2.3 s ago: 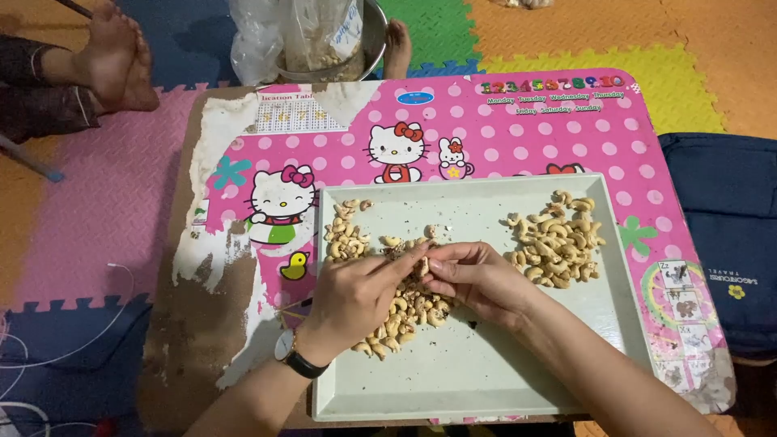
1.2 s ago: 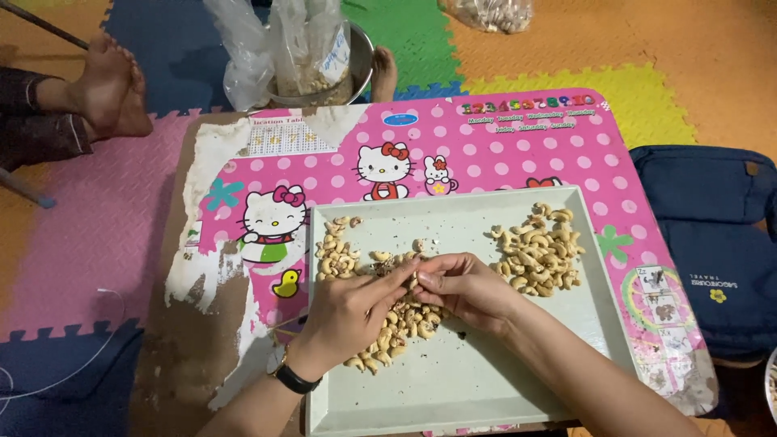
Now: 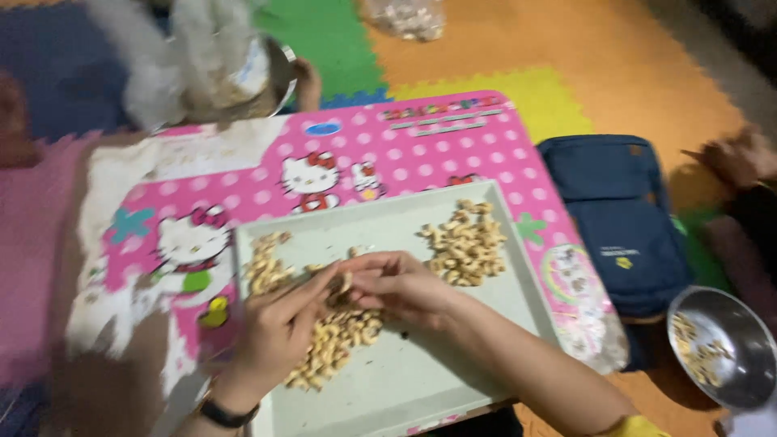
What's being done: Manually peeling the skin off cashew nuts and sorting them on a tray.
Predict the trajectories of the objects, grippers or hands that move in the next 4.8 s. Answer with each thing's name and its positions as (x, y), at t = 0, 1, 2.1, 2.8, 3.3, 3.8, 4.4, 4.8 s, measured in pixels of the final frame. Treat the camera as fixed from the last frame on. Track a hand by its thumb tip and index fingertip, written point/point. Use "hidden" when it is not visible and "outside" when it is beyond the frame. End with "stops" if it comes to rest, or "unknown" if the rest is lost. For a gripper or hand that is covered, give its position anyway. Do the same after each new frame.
left hand: (311, 304)/(334, 263) (325, 293)/(340, 260) (329, 298)/(335, 257) (331, 300)/(342, 259) (328, 303)/(343, 263) (331, 303)/(341, 259) (330, 302)/(342, 261) (324, 296)/(336, 258)
right hand: (357, 280)/(339, 271) (360, 283)/(353, 266) (361, 279)/(345, 260) (361, 291)/(348, 267) (359, 296)/(345, 270) (357, 296)/(346, 271) (358, 293)/(346, 270) (361, 289)/(348, 264)

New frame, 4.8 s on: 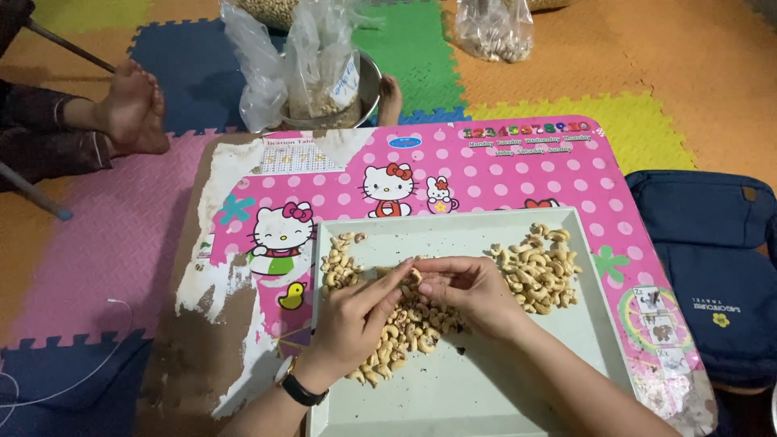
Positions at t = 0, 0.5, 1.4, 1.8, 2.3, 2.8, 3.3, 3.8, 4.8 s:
left hand: (394, 294)/(411, 259) (396, 296)/(412, 258) (390, 298)/(411, 264) (392, 296)/(411, 264) (392, 288)/(413, 264) (391, 293)/(397, 250) (396, 298)/(412, 255) stops
right hand: (427, 293)/(417, 268) (425, 294)/(415, 271) (422, 300)/(413, 285) (422, 296)/(414, 284) (424, 295)/(414, 285) (426, 291)/(411, 274) (425, 292)/(414, 278) stops

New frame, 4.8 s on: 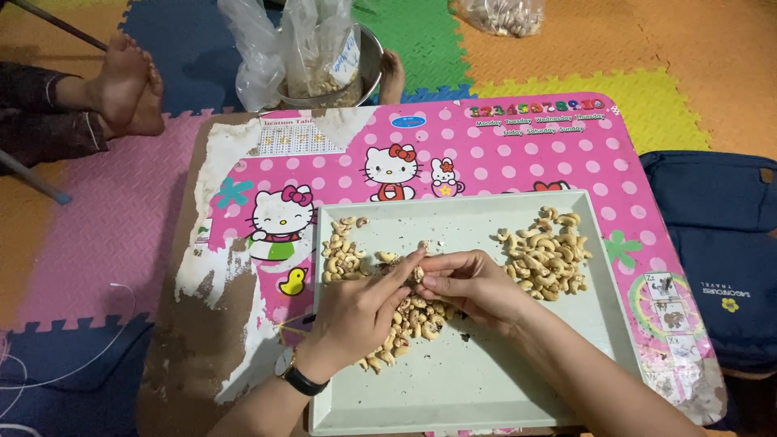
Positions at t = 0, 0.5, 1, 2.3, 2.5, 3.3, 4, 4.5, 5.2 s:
left hand: (400, 285)/(421, 246) (391, 278)/(419, 247) (385, 276)/(417, 249) (385, 278)/(423, 244) (397, 277)/(418, 247) (394, 286)/(420, 250) (396, 286)/(419, 253) (399, 293)/(424, 259) (402, 297)/(425, 269)
right hand: (431, 282)/(416, 268) (431, 284)/(419, 272) (432, 285)/(422, 277) (432, 283)/(419, 270) (433, 280)/(420, 264) (423, 286)/(420, 278) (425, 283)/(417, 279) (426, 286)/(415, 276) (424, 296)/(424, 285)

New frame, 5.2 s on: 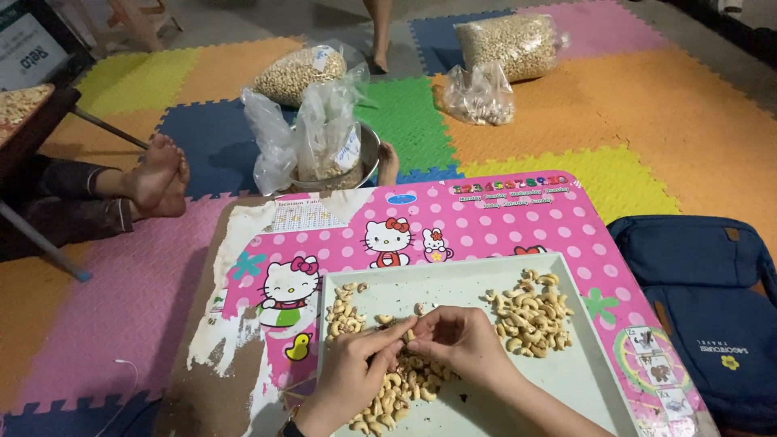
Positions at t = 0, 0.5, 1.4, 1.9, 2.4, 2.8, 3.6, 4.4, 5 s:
left hand: (392, 349)/(413, 320) (397, 346)/(411, 323) (383, 335)/(403, 306) (377, 334)/(403, 306) (387, 338)/(403, 302) (382, 337)/(404, 306) (382, 336)/(405, 308) (390, 342)/(397, 323) (394, 350)/(408, 322)
right hand: (414, 348)/(414, 337) (415, 345)/(414, 333) (414, 333)/(406, 327) (415, 330)/(405, 323) (415, 334)/(405, 317) (414, 336)/(406, 321) (413, 340)/(406, 323) (415, 350)/(405, 330) (418, 341)/(407, 331)

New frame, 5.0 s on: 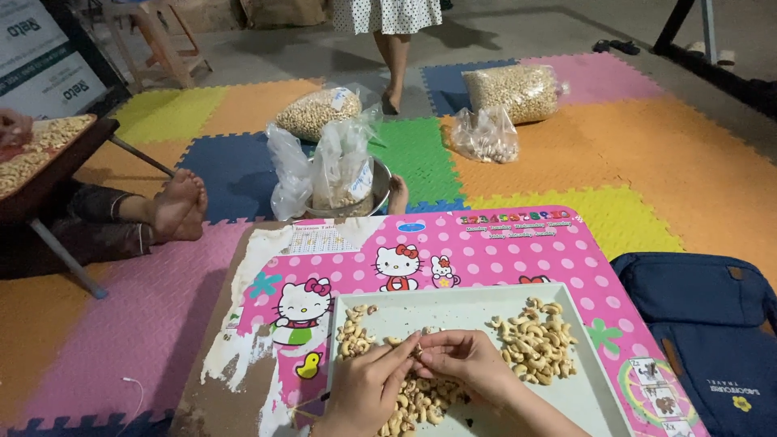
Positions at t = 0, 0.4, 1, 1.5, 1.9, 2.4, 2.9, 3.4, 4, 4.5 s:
left hand: (403, 365)/(417, 337) (401, 362)/(419, 334) (402, 358)/(418, 329) (397, 351)/(413, 320) (395, 352)/(413, 320) (395, 354)/(412, 321) stops

